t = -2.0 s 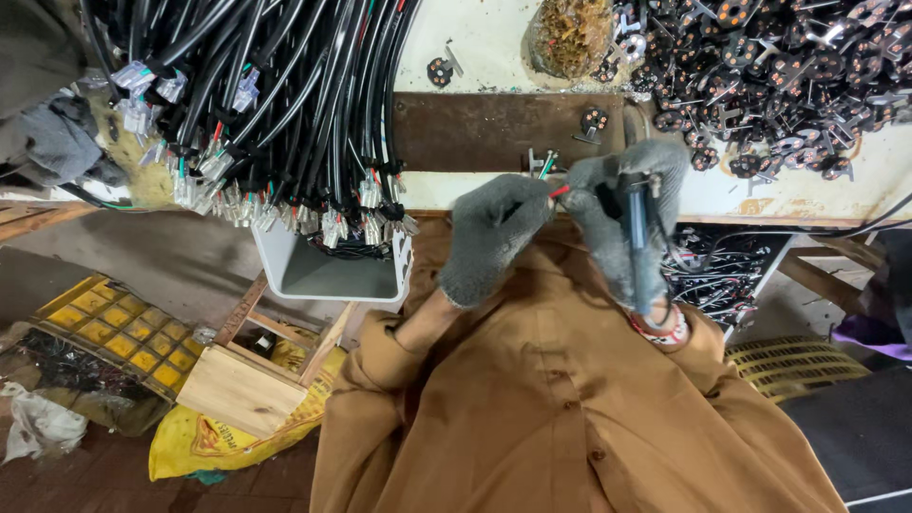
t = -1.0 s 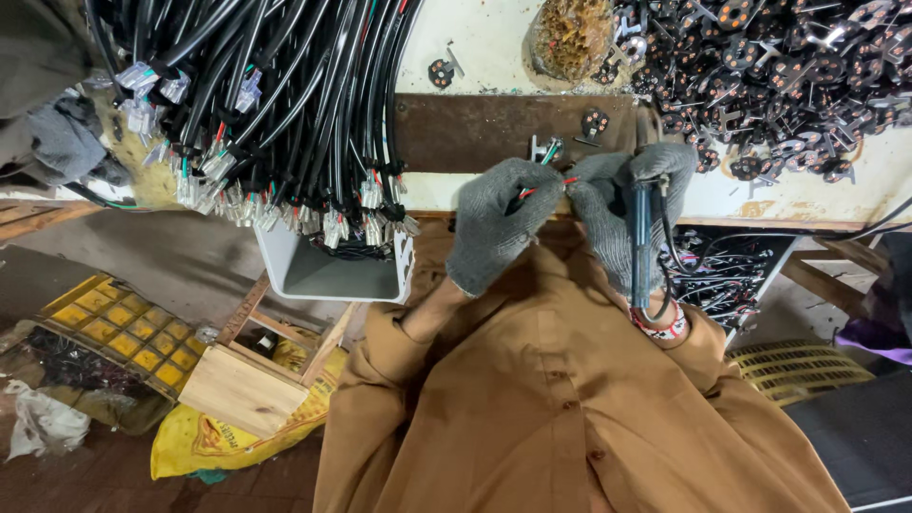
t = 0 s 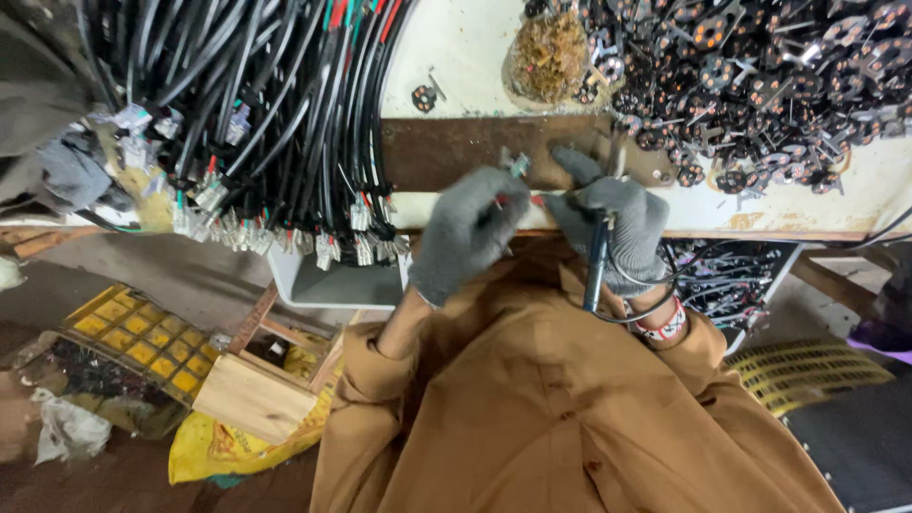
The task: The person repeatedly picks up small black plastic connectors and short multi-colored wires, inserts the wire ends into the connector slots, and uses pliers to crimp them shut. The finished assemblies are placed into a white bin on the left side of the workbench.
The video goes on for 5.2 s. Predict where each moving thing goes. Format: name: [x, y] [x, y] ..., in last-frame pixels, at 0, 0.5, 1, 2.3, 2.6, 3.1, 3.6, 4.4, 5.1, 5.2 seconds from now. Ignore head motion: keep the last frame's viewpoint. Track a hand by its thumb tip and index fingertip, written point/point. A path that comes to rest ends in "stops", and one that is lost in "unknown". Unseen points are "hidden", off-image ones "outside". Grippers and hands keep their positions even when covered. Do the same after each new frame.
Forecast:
blue-handled soldering iron: [601, 231] [605, 236] [595, 230] [589, 258] [585, 256] [592, 253] stops
black cable with red and green leads: [494, 209] [480, 230] [469, 223] [470, 221] [470, 219] [472, 219] [471, 225] [471, 221] stops
round black connector with metal tab: [519, 164] [536, 189] [536, 183] [534, 176] stops
right hand: [551, 193]/[596, 188] [558, 193]/[591, 189] [534, 199]/[580, 186] [563, 227]/[573, 218] [560, 230]/[569, 224] [566, 225]/[576, 218] [572, 226]/[581, 218] [567, 225]/[577, 212] stops

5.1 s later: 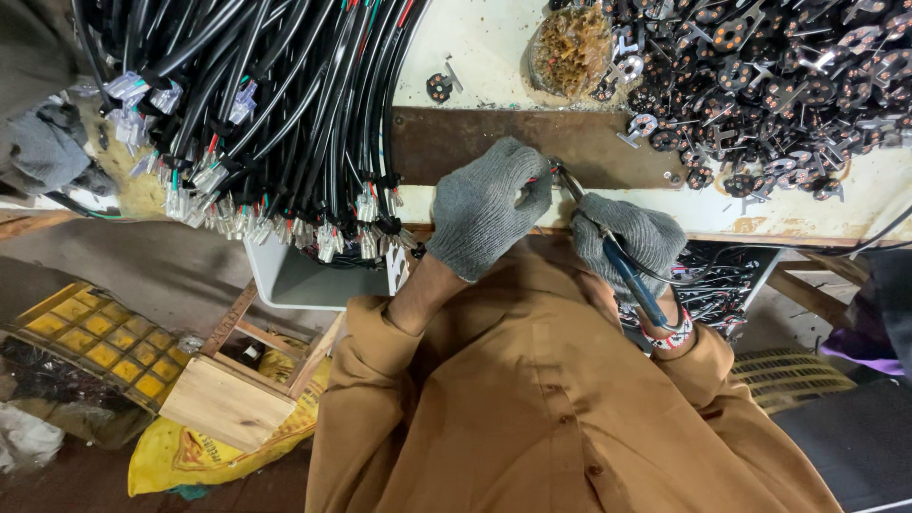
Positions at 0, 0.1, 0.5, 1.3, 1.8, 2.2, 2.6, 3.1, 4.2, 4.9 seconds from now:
blue-handled soldering iron: [608, 244] [611, 243] [614, 244] [690, 273] [647, 249] [859, 145] [797, 131] [644, 236] [645, 235] [642, 224]
black cable with red and green leads: [489, 208] [487, 207] [489, 202] [493, 207] [468, 195] [468, 191] [471, 193] [469, 194] [482, 196] [504, 210]
round black connector with metal tab: [554, 167] [554, 165] [557, 162] [556, 169] [510, 167] [512, 167] [512, 169] [512, 167] [525, 165] [555, 177]
round black connector with metal tab: hidden hidden hidden hidden hidden hidden hidden [562, 158] [587, 168] [587, 151]
left hand: [547, 175]/[540, 175] [546, 175]/[540, 174] [548, 170]/[539, 171] [544, 177]/[541, 175] [509, 177]/[502, 173] [506, 175]/[500, 172] [506, 173]/[500, 173] [508, 178]/[503, 172] [516, 177]/[511, 173] [549, 184]/[542, 184]
right hand: [577, 218]/[592, 204] [578, 219]/[594, 206] [581, 211]/[599, 203] [657, 250]/[654, 207] [625, 203]/[631, 195] [847, 74]/[889, 55] [786, 62]/[821, 69] [574, 184]/[609, 172] [599, 209]/[615, 188] [624, 176]/[632, 175]

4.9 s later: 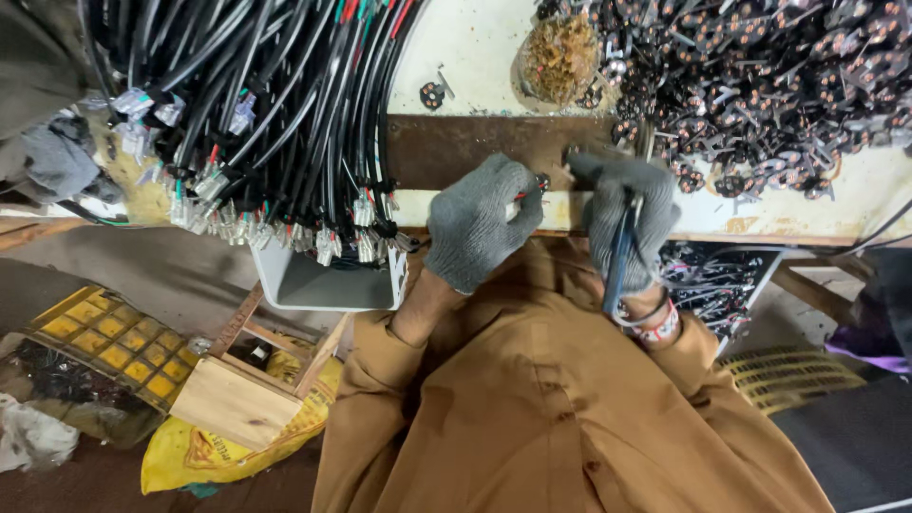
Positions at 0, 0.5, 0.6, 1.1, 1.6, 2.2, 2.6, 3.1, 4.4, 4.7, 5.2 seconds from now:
blue-handled soldering iron: [627, 225] [585, 216] [583, 213] [610, 214] [638, 216] [635, 228] [644, 248] [629, 248] [646, 247] [649, 236] [604, 210]
black cable with red and green leads: hidden hidden hidden hidden [309, 106] [307, 139] [496, 248] [495, 241] [511, 237] [500, 177] [480, 193]
left hand: [536, 188]/[529, 189] [528, 198]/[521, 188] [510, 214]/[497, 196] [631, 333]/[632, 300] [338, 105]/[311, 104] [308, 178]/[295, 126] [504, 256]/[504, 237] [519, 233]/[520, 222] [549, 231]/[550, 223] [543, 143]/[531, 140] [523, 174]/[511, 173]
right hand: [608, 179]/[617, 178] [557, 188]/[578, 181] [551, 188]/[579, 179] [622, 183]/[644, 185] [607, 179]/[629, 180] [608, 178]/[621, 179] [581, 202]/[597, 206] [566, 226]/[619, 209] [578, 214]/[638, 209] [598, 178]/[650, 187] [553, 169]/[602, 168]

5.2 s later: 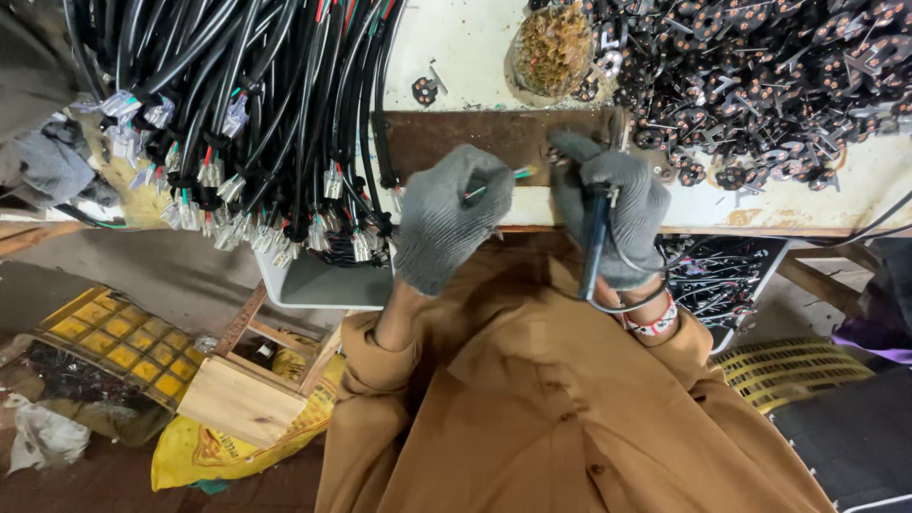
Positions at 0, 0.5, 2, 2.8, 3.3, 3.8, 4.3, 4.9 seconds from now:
blue-handled soldering iron: [600, 211] [632, 265] [596, 220] [602, 239] stops
round black connector with metal tab: [557, 154] [536, 167] [536, 162] stops
left hand: [517, 175]/[505, 174] [520, 169]/[514, 167] [519, 181]/[511, 173] [529, 170]/[522, 169] [535, 180]/[531, 160] [538, 182]/[533, 164] stops
right hand: [549, 169]/[597, 168] [609, 233]/[613, 210] [534, 184]/[587, 176] [573, 220]/[588, 207] [568, 212]/[574, 201] [568, 214]/[576, 203] stops

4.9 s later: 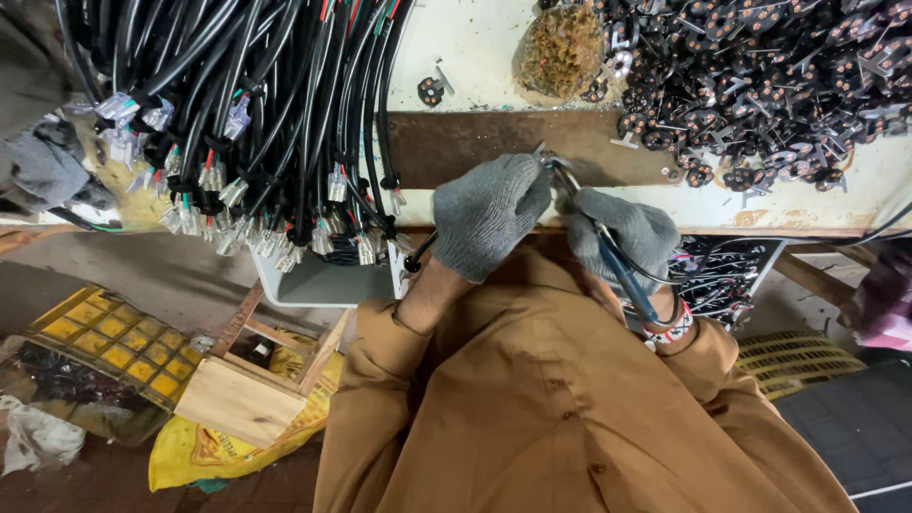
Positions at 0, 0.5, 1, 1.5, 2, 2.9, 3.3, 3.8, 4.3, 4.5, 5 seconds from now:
blue-handled soldering iron: [604, 242] [599, 245] [609, 244] [667, 230] [737, 115] [612, 215] [550, 255] [596, 233] [600, 240] [613, 246] [619, 243]
black cable with red and green leads: [484, 208] [483, 208] [484, 208] [485, 206] [461, 198] [464, 198] [450, 197] [484, 216] [503, 212] [512, 215] [505, 221]
round black connector with metal tab: [549, 158] [549, 158] [549, 158] [547, 156] [500, 156] [503, 161] [503, 155] [541, 173] [547, 189] [554, 173] [540, 170]
round black connector with metal tab: hidden hidden hidden hidden hidden [568, 169] [571, 148] [584, 148] [599, 148] stops
left hand: [547, 179]/[538, 170] [546, 185]/[537, 172] [545, 186]/[537, 171] [537, 179]/[531, 166] [501, 177]/[491, 177] [501, 177]/[494, 177] [492, 162]/[478, 190] [542, 191]/[527, 190] [530, 199]/[529, 198] [527, 213]/[527, 183] [527, 221]/[531, 206]
right hand: [580, 213]/[591, 203] [569, 218]/[579, 203] [576, 208]/[589, 200] [637, 227]/[653, 198] [678, 70]/[713, 71] [564, 190]/[597, 190] [551, 207]/[563, 173] [569, 194]/[593, 188] [539, 215]/[587, 201] [566, 215]/[592, 208] [561, 223]/[600, 214]

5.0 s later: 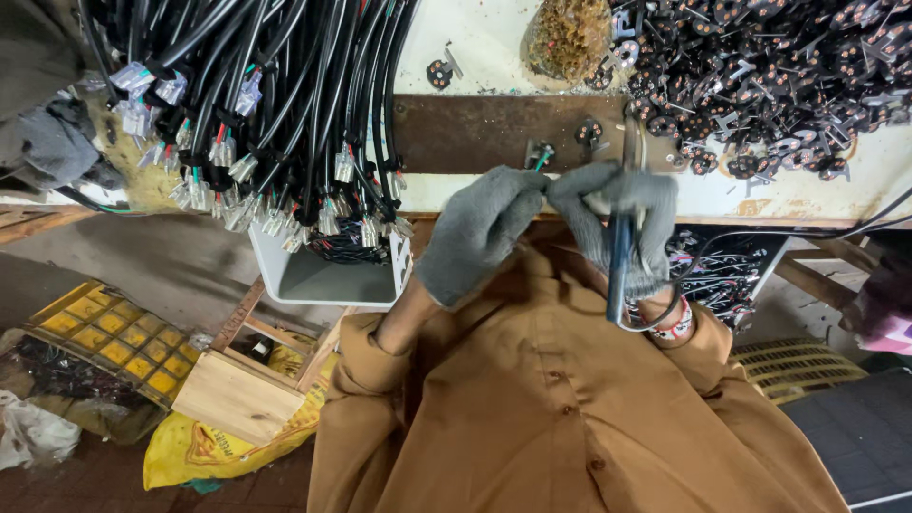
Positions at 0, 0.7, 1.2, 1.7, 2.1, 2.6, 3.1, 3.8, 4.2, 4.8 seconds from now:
blue-handled soldering iron: [623, 225] [641, 213] [635, 220] [607, 215] [619, 209] [615, 202] [619, 202] [617, 232] stops
black cable with red and green leads: [510, 202] [517, 207] [497, 62] [514, 198] [512, 193] [512, 184] [502, 186] [497, 188] stops
round black connector with metal tab: [546, 151] [553, 151] outside [548, 154] [558, 155] [562, 155] [560, 155] [561, 148] stops
left hand: [532, 202]/[536, 186] [548, 198]/[546, 192] [530, 59]/[523, 49] [543, 191]/[538, 182] [550, 176]/[546, 163] [552, 160]/[550, 148] [550, 165]/[549, 153] [551, 160]/[548, 150] [551, 166]/[543, 161] [549, 171]/[545, 164]
right hand: [565, 206]/[604, 196] [575, 197]/[631, 178] [607, 180]/[637, 170] [569, 182]/[605, 177] [572, 167]/[606, 166] [554, 173]/[606, 163] [575, 175]/[613, 157] [607, 206]/[609, 202] [583, 203]/[600, 199] [583, 206]/[600, 200]

